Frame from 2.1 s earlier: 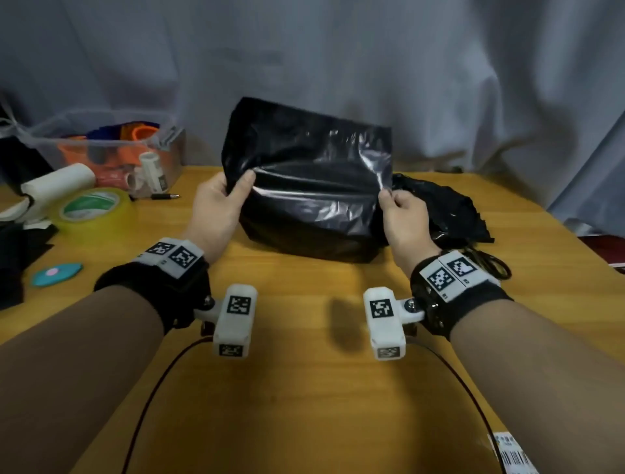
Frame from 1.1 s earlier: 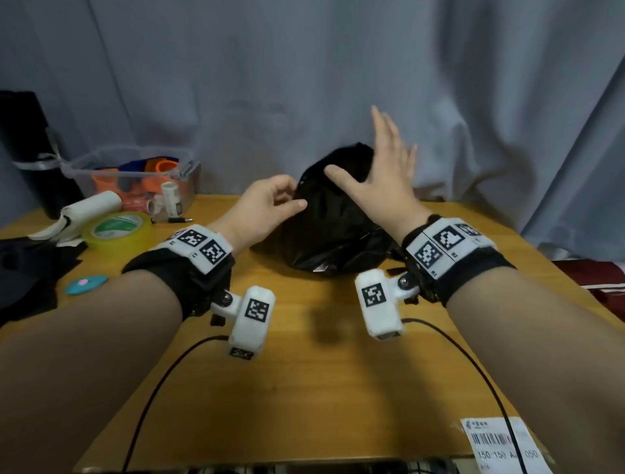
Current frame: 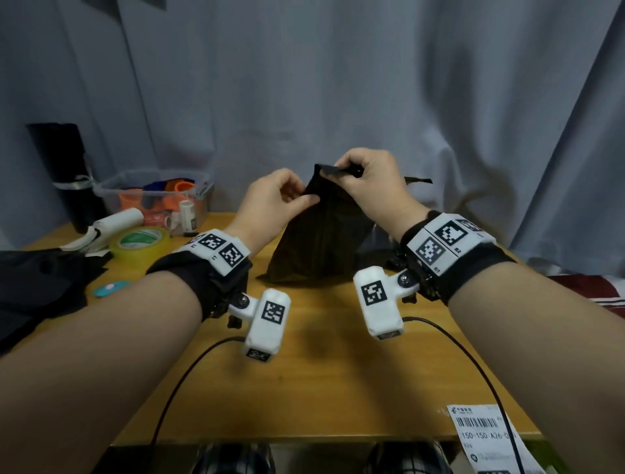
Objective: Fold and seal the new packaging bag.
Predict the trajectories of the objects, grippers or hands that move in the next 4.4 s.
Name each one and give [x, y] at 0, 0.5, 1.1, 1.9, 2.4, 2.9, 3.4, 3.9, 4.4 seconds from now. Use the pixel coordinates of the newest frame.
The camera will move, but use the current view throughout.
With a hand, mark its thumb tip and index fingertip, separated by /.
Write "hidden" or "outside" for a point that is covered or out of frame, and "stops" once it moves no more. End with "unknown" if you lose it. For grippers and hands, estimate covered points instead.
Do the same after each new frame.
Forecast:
black plastic mailer bag: [324, 230] [312, 231] [298, 228] [295, 286] [296, 289] [301, 292] [311, 274] [315, 284] [319, 286]
left hand: [317, 195]/[305, 187] [244, 195]/[256, 196] [242, 211]/[244, 220] [308, 309]/[307, 268] [312, 321]/[307, 271] [296, 277]/[292, 264] [319, 311]/[307, 320] [303, 275]/[300, 262] [305, 303]/[291, 269]
right hand: [323, 170]/[329, 175] [370, 205]/[408, 173] [361, 216]/[359, 233] [298, 278]/[309, 258] [294, 299]/[309, 260] [328, 308]/[317, 258] [312, 279]/[320, 261] [311, 292]/[314, 270] [325, 290]/[336, 264]

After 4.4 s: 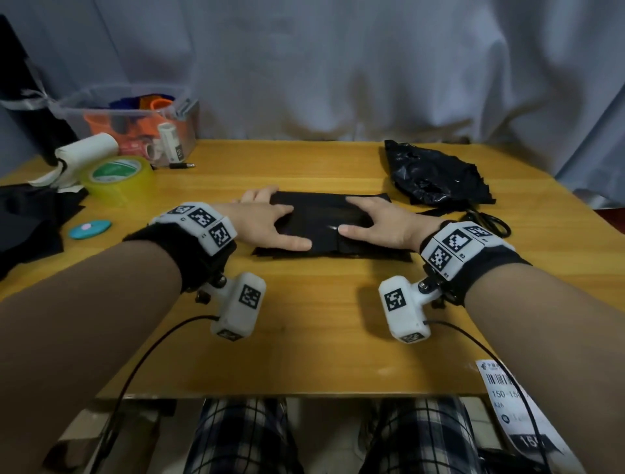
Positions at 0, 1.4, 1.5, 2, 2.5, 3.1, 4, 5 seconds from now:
black plastic mailer bag: [327, 225] [334, 208] [335, 215] [329, 189] [334, 211] [336, 233] [317, 244] [329, 227]
clear adhesive liner strip: hidden [334, 179] [337, 189] [332, 146] [335, 166] [339, 191] [361, 201] [389, 166]
left hand: [310, 244]/[294, 205] [282, 178]/[291, 175] [290, 193]/[299, 191] [276, 130]/[273, 159] [300, 211]/[290, 175] [283, 200]/[277, 211] [284, 203]/[288, 203] [275, 185]/[274, 185]
right hand: [335, 229]/[348, 198] [387, 187]/[387, 194] [388, 190]/[390, 198] [393, 140]/[400, 167] [382, 193]/[384, 173] [402, 200]/[397, 203] [289, 203]/[290, 198] [402, 159]/[395, 168]

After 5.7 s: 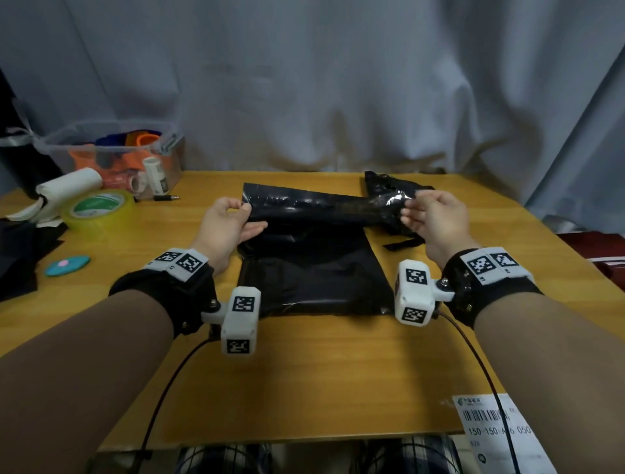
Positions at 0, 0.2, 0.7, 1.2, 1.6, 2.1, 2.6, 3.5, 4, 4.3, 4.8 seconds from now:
black plastic mailer bag: [312, 252] [312, 255] [311, 249] [308, 247] [309, 244] [311, 245] [314, 250] [313, 256] [314, 263] [312, 272] [311, 266]
clear adhesive liner strip: [390, 200] [391, 205] [434, 175] hidden hidden hidden hidden hidden hidden hidden hidden
left hand: [248, 203]/[247, 203] [247, 207]/[248, 205] [241, 200]/[240, 200] [240, 192]/[239, 190] [242, 185]/[242, 184] [248, 186]/[247, 186] [249, 196]/[248, 196] [235, 212]/[233, 210] [239, 227]/[240, 220] [240, 241]/[236, 235] [241, 224]/[233, 217]
right hand: [419, 194]/[416, 192] [422, 190]/[414, 188] [453, 170]/[441, 170] [464, 165]/[460, 167] [401, 193]/[404, 188] [422, 222]/[415, 212] [446, 262]/[460, 265] [378, 206]/[378, 216] [376, 237]/[371, 233] [378, 243]/[374, 237] [382, 227]/[380, 222]

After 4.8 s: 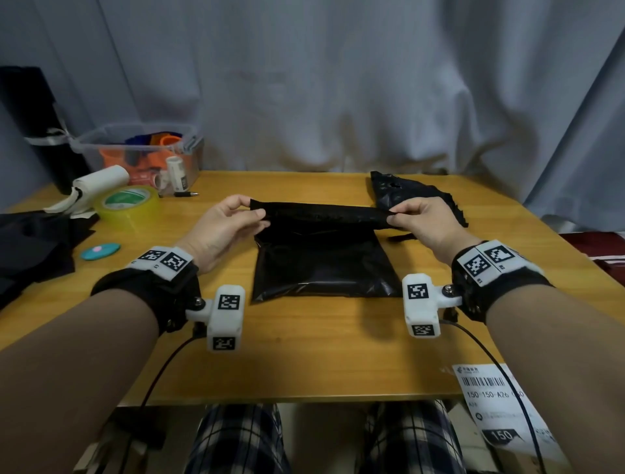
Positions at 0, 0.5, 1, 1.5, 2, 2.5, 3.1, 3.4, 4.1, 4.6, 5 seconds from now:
black plastic mailer bag: [323, 250] [324, 264] [326, 267] [324, 269] [322, 270] [323, 265] [321, 260] [319, 259] [321, 263] [341, 261] [337, 252]
left hand: [262, 211]/[255, 204] [259, 244]/[256, 237] [260, 253]/[258, 247] [256, 274]/[257, 270] [270, 227]/[282, 233] [321, 276]/[307, 248] [326, 263]/[312, 234] [324, 276]/[307, 240] [299, 287]/[283, 245] [305, 241]/[295, 227] [328, 257]/[295, 226]
right hand: [388, 216]/[386, 212] [386, 252]/[380, 247] [389, 260]/[383, 254] [390, 273]/[381, 270] [368, 240]/[363, 218] [339, 269]/[356, 250] [316, 242]/[318, 228] [323, 246]/[331, 237] [361, 267]/[372, 250] [383, 267]/[385, 254] [341, 283]/[340, 240]

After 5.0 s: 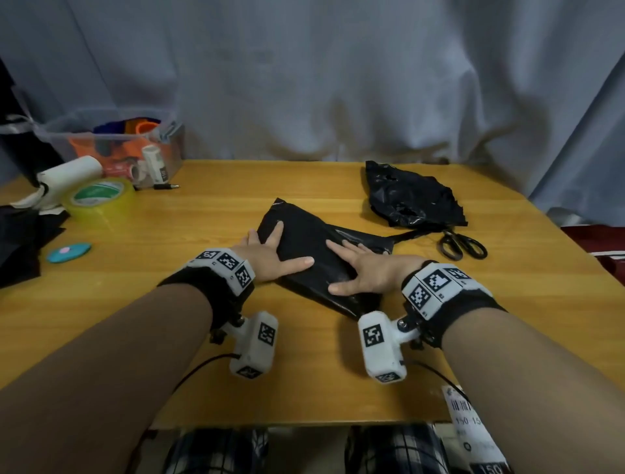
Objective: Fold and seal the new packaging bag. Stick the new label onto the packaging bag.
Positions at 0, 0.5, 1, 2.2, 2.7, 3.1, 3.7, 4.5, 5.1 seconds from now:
black plastic mailer bag: [320, 259] [319, 287] [314, 296] [314, 296] [314, 279] [309, 277] [312, 278] [309, 276] [309, 274]
white shipping label: [474, 430] [474, 430] [482, 415] [386, 324] [335, 214] [312, 243] [316, 246] [316, 257] [317, 262]
left hand: [313, 262]/[279, 224] [300, 287]/[312, 255] [452, 388]/[436, 367] [357, 294]/[353, 308] [309, 268]/[289, 230] [307, 276]/[293, 225] [306, 290]/[289, 219] [310, 262]/[301, 233] [318, 272]/[301, 233]
right hand: [326, 290]/[328, 241] [370, 302]/[368, 272] [497, 395]/[501, 378] [397, 317]/[407, 270] [349, 219]/[336, 215] [319, 238]/[314, 227] [321, 243]/[318, 229] [316, 250]/[315, 236] [317, 255]/[314, 238]

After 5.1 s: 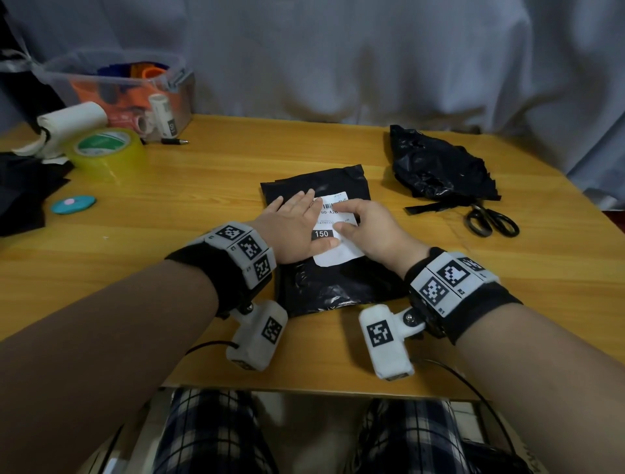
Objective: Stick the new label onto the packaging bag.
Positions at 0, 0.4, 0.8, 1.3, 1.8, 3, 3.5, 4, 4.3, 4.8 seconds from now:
black plastic mailer bag: [325, 241] [324, 241] [324, 244] [330, 243] [330, 245] [322, 241] [322, 243] [322, 243] [322, 241] [307, 191]
white shipping label: [334, 230] [332, 231] [333, 238] [330, 235] [327, 235] [316, 237] [321, 235] [320, 233] [322, 233] [301, 187]
left hand: [336, 239]/[318, 198] [332, 248]/[322, 195] [340, 251]/[321, 199] [336, 280]/[319, 198] [322, 275]/[306, 204] [323, 271]/[309, 199] [328, 261]/[313, 199] [320, 275]/[303, 196] [312, 273]/[308, 204] [284, 216]/[291, 160]
right hand: [335, 222]/[333, 204] [303, 211]/[311, 192] [323, 196]/[327, 186] [342, 269]/[350, 219] [332, 268]/[343, 221] [309, 225]/[314, 202] [318, 234]/[328, 205] [320, 257]/[335, 213] [342, 274]/[341, 216] [324, 198]/[324, 185]

